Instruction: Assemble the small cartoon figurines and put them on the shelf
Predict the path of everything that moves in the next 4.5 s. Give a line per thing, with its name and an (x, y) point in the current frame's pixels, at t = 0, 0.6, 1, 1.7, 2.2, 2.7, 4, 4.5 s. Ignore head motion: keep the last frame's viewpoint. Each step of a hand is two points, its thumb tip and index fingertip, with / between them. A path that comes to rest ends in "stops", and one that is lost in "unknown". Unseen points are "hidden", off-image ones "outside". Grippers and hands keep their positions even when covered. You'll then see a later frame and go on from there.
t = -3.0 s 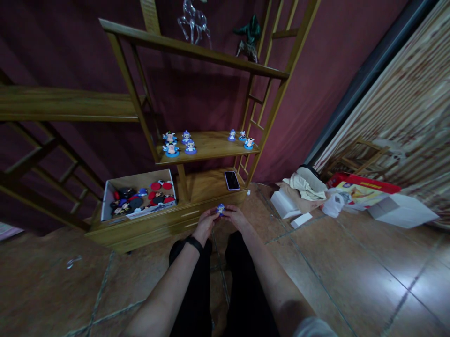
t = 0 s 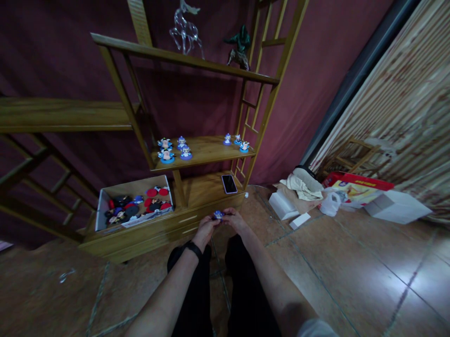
left hand: (222, 222)/(220, 216) (220, 220)/(218, 211) (221, 220)/(220, 214) (217, 216)/(214, 213) stops

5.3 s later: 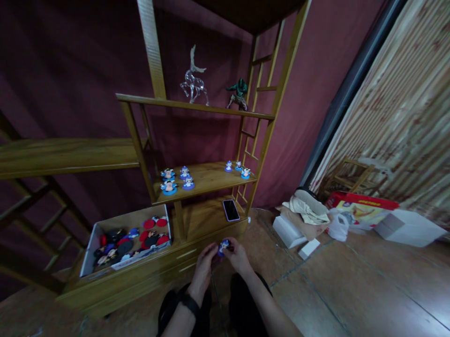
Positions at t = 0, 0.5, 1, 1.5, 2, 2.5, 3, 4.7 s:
purple-hatted white figurine on purple base: (223, 247) (234, 172) (232, 176) (233, 176) (235, 175) (235, 175) (233, 175) (231, 177)
left hand: (219, 249)/(217, 245) (218, 248)/(217, 246) (220, 248)/(220, 249) (222, 251)/(221, 252) stops
right hand: (224, 250)/(222, 242) (236, 175)/(233, 167) (231, 175)/(226, 170) (233, 173)/(230, 173) (234, 173)/(230, 173) (234, 174)/(230, 174) (234, 172)/(229, 170) (191, 252)/(187, 253)

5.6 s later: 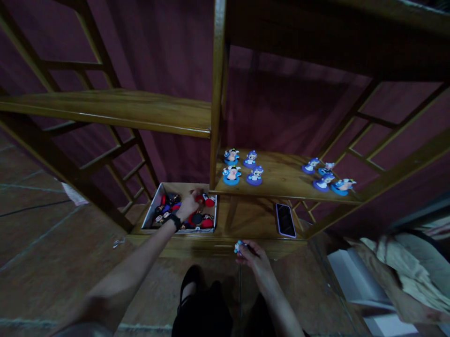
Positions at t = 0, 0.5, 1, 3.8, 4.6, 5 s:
small blue and white cartoon figure: (239, 247) (243, 247) (242, 246) (246, 247) (269, 245) (275, 243)
round purple figurine base: hidden hidden hidden (188, 210) (259, 246) (264, 240)
left hand: (202, 200)/(204, 194) (188, 201)/(191, 199) (210, 209)/(213, 202) (191, 213)/(188, 207) (259, 235)/(264, 240) (261, 232)/(270, 232)
right hand: (243, 245)/(241, 243) (245, 246)/(243, 244) (244, 246)/(242, 244) (247, 247)/(248, 245) (269, 246)/(267, 240) (275, 246)/(272, 238)

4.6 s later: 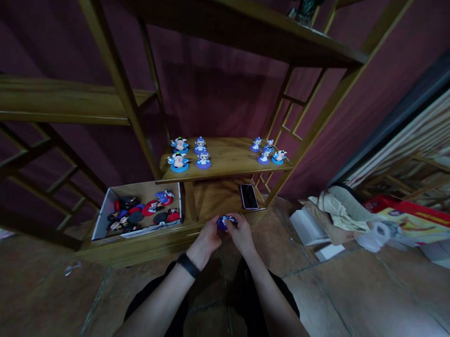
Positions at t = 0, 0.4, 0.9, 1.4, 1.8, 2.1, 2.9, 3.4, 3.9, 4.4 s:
left hand: (220, 215)/(223, 217) (223, 212)/(230, 210) (226, 213)/(226, 212) (224, 211)/(223, 215) (223, 218)/(222, 217) (225, 220)/(225, 218) (223, 223)/(227, 215) (223, 221)/(228, 217) (224, 215)/(223, 213) (224, 214)/(224, 212)

